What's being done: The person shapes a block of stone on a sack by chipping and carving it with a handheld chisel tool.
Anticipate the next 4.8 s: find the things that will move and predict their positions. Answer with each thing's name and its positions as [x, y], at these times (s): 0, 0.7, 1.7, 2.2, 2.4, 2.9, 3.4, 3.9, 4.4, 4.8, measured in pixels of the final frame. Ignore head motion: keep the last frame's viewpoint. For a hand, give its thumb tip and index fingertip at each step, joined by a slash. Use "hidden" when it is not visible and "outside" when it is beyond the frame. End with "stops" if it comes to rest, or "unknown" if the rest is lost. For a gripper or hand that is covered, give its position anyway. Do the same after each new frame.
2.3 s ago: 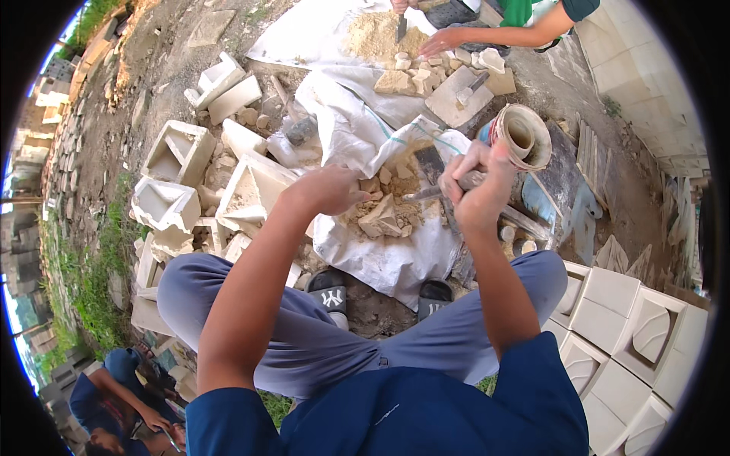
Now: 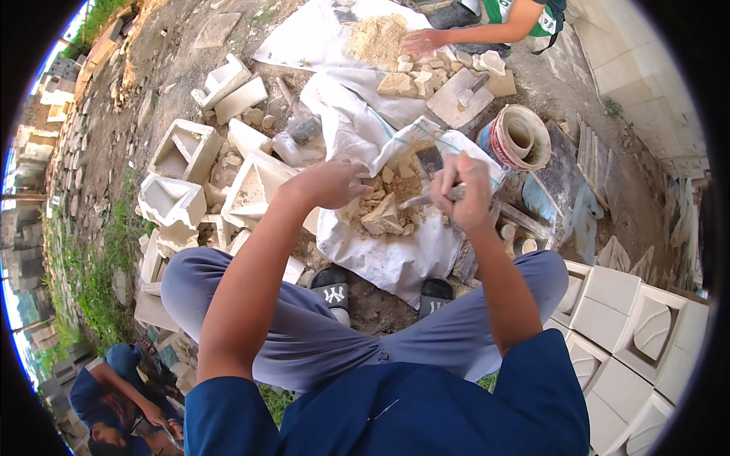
hammer with a worn wooden handle: [443, 196] [429, 179] [455, 184] [462, 189] [457, 189] [454, 192] [448, 190] [426, 191] [422, 186] [424, 182]
right hand: [462, 154]/[451, 192] [463, 143]/[454, 167] [484, 140]/[483, 148] [478, 157]/[480, 166] [480, 148]/[481, 161] [472, 155]/[481, 180] [464, 161]/[470, 171] [437, 156]/[444, 177] [424, 154]/[433, 161] [423, 145]/[435, 168]

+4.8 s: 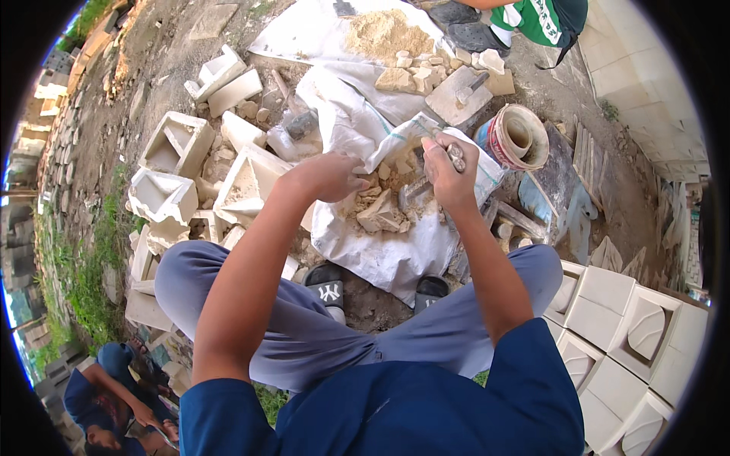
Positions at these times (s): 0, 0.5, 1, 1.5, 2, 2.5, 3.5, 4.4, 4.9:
hammer with a worn wooden handle: [429, 180] [437, 178] [441, 182] [396, 155] [394, 154] [400, 163] [416, 158] [427, 155] [432, 154]
left hand: [369, 186]/[361, 169] [369, 190]/[362, 171] [396, 197]/[396, 168] [411, 133]/[409, 153] [407, 131]/[408, 151] [419, 139]/[419, 159] [435, 145]/[429, 158] [455, 132]/[446, 150] [460, 135]/[451, 152]
right hand: [429, 142]/[440, 166] [436, 137]/[444, 159] [451, 134]/[442, 160] [505, 158]/[483, 148] [479, 157]/[473, 151] [515, 148]/[513, 135] [495, 155]/[492, 145] [501, 167]/[499, 157] [505, 171]/[501, 159]

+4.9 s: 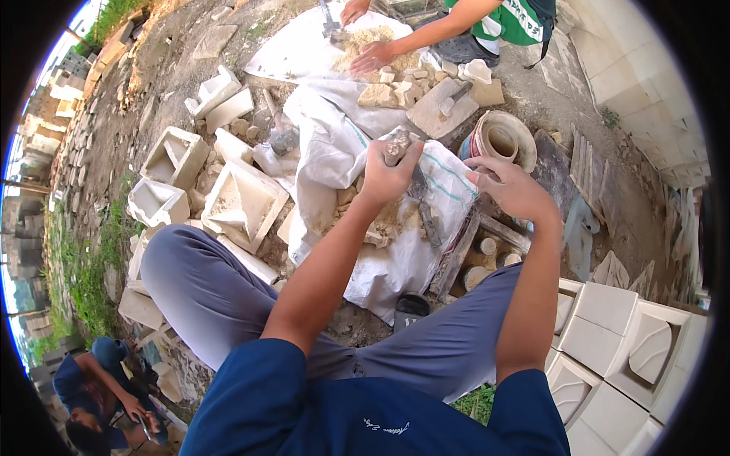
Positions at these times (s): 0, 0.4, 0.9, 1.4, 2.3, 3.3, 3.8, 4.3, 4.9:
hammer with a worn wooden handle: [391, 163] [380, 160] [373, 158] [370, 160] [377, 147] [360, 152] [369, 151] [363, 159] [382, 173]
left hand: [420, 142]/[412, 161] [403, 138]/[399, 159] [394, 138]/[390, 148] [388, 138]/[387, 150] [402, 129]/[398, 149] [380, 129]/[372, 134] [384, 128]/[380, 142] [381, 139]/[379, 157] [350, 205]/[343, 178]
right hand: [470, 177]/[471, 166] [471, 177]/[473, 166] [461, 170]/[464, 161] [463, 173]/[465, 162] [465, 174]/[468, 165] [457, 175]/[462, 165] [459, 173]/[464, 163] [442, 154]/[447, 143] [370, 136]/[380, 148]

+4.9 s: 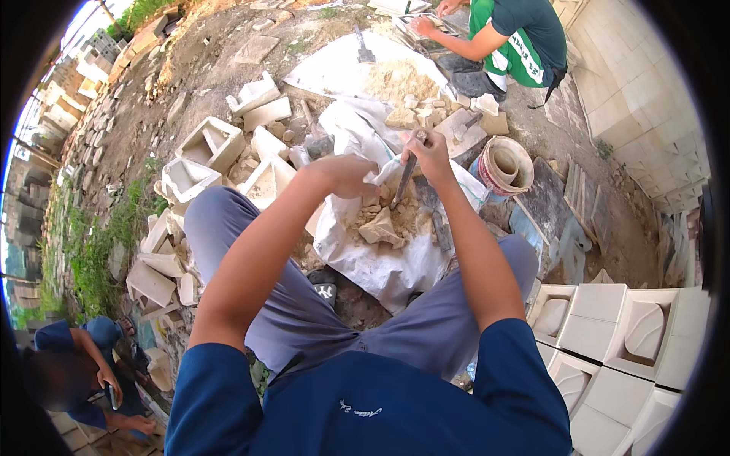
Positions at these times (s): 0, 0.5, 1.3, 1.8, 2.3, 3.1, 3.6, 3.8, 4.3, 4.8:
hammer with a worn wooden handle: [407, 171] [417, 166] [426, 172] [432, 169] [428, 177] [421, 172] [420, 173] [429, 165] [420, 174] [416, 171]
right hand: [400, 140]/[406, 151] [418, 134]/[424, 149] [435, 139]/[438, 151] [441, 136]/[443, 150] [432, 144]/[433, 161] [424, 144]/[427, 152] [422, 149]/[426, 150] [430, 137]/[435, 145] [424, 145]/[430, 153] [415, 145]/[419, 152]

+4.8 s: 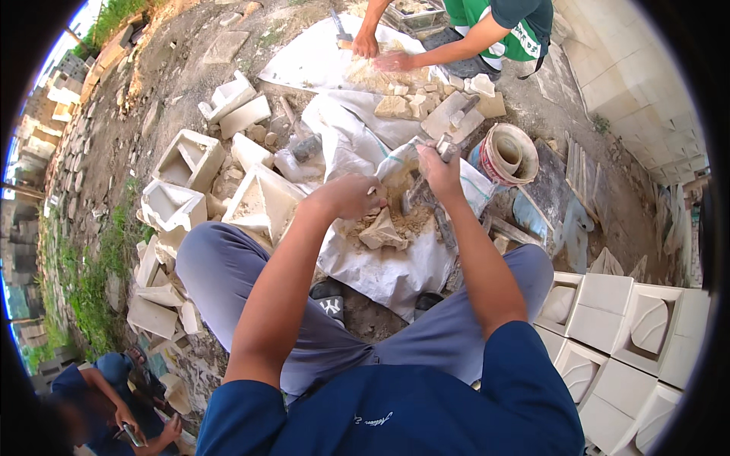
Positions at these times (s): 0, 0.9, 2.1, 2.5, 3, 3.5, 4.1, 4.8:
hammer with a worn wooden handle: [425, 174] [422, 174] [427, 171] [447, 171] [463, 176] [450, 180] [425, 177] [422, 178]
right hand: [423, 145]/[428, 153] [420, 142]/[425, 150] [425, 137]/[428, 141] [452, 130]/[459, 133] [477, 145]/[478, 146] [456, 147]/[458, 148] [428, 144]/[431, 154] [425, 148]/[423, 153]

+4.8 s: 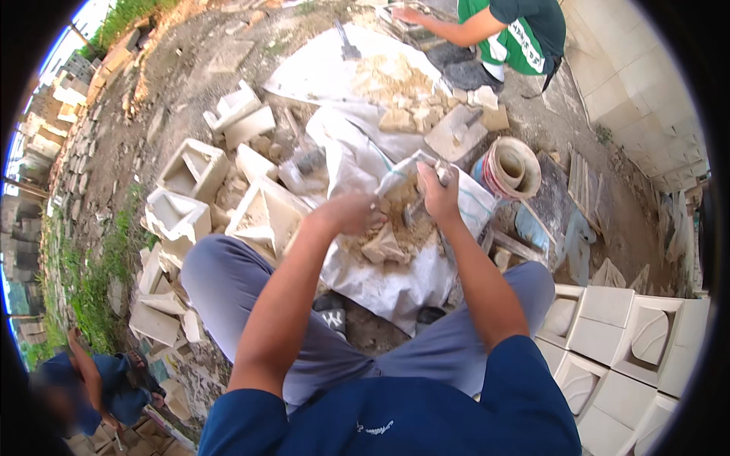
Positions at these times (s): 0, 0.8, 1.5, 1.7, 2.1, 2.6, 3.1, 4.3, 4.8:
hammer with a worn wooden handle: [424, 196] [455, 188] [433, 187] [433, 184] [426, 184] [425, 187] [431, 183] [425, 180] [432, 196]
right hand: [427, 166]/[426, 171] [490, 147]/[463, 164] [470, 146]/[440, 170] [472, 136]/[445, 165] [459, 139]/[434, 164] [457, 141]/[433, 166] [467, 138]/[443, 160] [465, 133]/[441, 155] [460, 150]/[444, 170]

